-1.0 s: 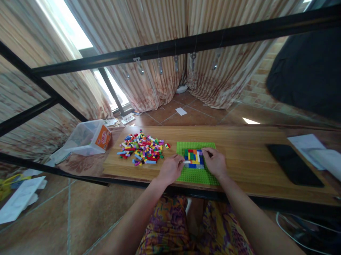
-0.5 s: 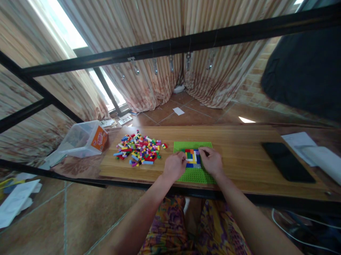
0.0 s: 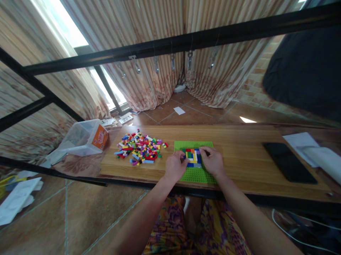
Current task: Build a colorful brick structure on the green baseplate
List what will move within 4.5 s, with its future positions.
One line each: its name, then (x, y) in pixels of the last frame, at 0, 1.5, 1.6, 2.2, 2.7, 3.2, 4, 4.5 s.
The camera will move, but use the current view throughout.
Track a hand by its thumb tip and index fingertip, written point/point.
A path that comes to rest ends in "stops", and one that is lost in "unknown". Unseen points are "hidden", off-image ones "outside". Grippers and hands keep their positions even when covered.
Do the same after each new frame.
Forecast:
left hand: (187, 160)/(185, 157) (198, 174)/(196, 162) (198, 173)/(196, 161) (198, 175)/(196, 161) (200, 174)/(197, 161) (167, 172)/(165, 160) (122, 157)/(122, 152) (127, 155)/(127, 149)
right hand: (201, 149)/(198, 150) (201, 150)/(198, 150) (201, 150)/(198, 151) (201, 150)/(198, 151) (201, 150)/(198, 151) (195, 154)/(197, 149) (211, 145)/(208, 147) (179, 175)/(177, 173)

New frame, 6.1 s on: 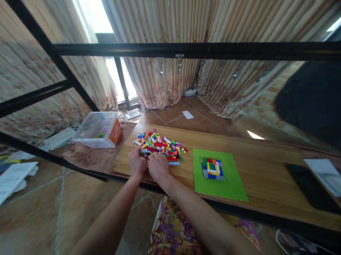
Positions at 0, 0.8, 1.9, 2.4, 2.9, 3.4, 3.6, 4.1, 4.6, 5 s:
pale lavender brick: hidden (230, 171) (220, 164) stops
right hand: (149, 160)/(149, 161) (227, 171)/(224, 167) (222, 162)/(222, 163) (220, 163)/(219, 165) (225, 164)/(219, 167) (221, 165)/(219, 165) (220, 165)/(219, 165) (219, 166)/(218, 165) (219, 161)/(219, 166) (216, 161)/(220, 166)

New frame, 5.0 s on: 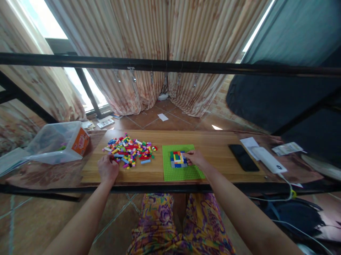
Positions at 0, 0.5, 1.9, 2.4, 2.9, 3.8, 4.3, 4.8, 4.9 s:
left hand: (112, 160)/(115, 157) (112, 160)/(115, 156) (112, 161)/(115, 157) (112, 162)/(116, 158) (112, 162)/(116, 157) (148, 168)/(149, 169) (151, 169)/(151, 169) stops
right hand: (182, 153)/(185, 156) (183, 153)/(185, 156) (190, 155)/(189, 157) (190, 152)/(190, 152) (155, 153)/(151, 150) (151, 172)/(150, 166) (152, 167)/(149, 167) (153, 166)/(148, 170) (153, 167)/(148, 170)

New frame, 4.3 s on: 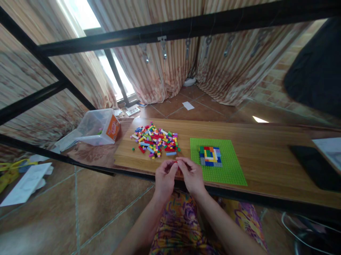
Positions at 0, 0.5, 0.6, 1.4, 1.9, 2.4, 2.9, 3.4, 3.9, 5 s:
red brick: (176, 161) (176, 162) (176, 162) (170, 162) (170, 162) (184, 165) (227, 160) (218, 158) stops
left hand: (179, 164)/(178, 163) (178, 164)/(179, 164) (178, 164)/(178, 164) (169, 161)/(169, 162) (171, 161)/(170, 160) (186, 164)/(183, 161) (197, 166)/(197, 162) (195, 166)/(198, 162) stops
right hand: (179, 161)/(176, 161) (181, 161)/(175, 163) (180, 161)/(175, 163) (180, 151)/(178, 155) (181, 152)/(174, 149) (186, 169)/(181, 162) (228, 164)/(225, 158) (221, 160)/(220, 150) (225, 152)/(227, 149) (222, 150)/(219, 152)

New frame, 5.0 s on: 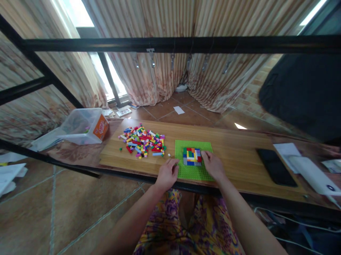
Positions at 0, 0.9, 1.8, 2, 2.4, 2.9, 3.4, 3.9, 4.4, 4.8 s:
red brick: hidden hidden hidden hidden hidden hidden hidden (137, 128) (135, 123) (180, 156)
left hand: (178, 167)/(180, 164) (177, 168)/(180, 164) (145, 148)/(147, 146) (141, 140)/(143, 137) (161, 138)/(163, 133) (159, 143)/(160, 145) (136, 127)/(137, 122) (136, 129)/(137, 128) (137, 126)/(138, 123) (181, 158)/(181, 155)

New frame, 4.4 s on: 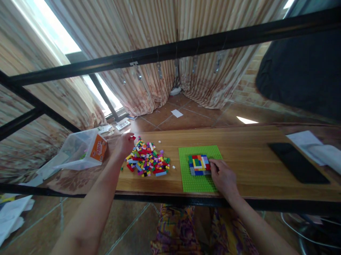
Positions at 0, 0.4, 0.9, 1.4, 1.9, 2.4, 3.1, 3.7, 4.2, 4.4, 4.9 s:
red brick: (133, 138) (186, 167) (190, 164) stops
left hand: (135, 141)/(136, 137) (188, 170)/(187, 166) (191, 167)/(191, 163) (190, 166)/(191, 167) (189, 164)/(190, 168) (190, 164)/(190, 168) (193, 162)/(191, 168) (189, 158)/(186, 166) (166, 146)/(165, 146) (168, 151)/(168, 153) (154, 147)/(155, 140)

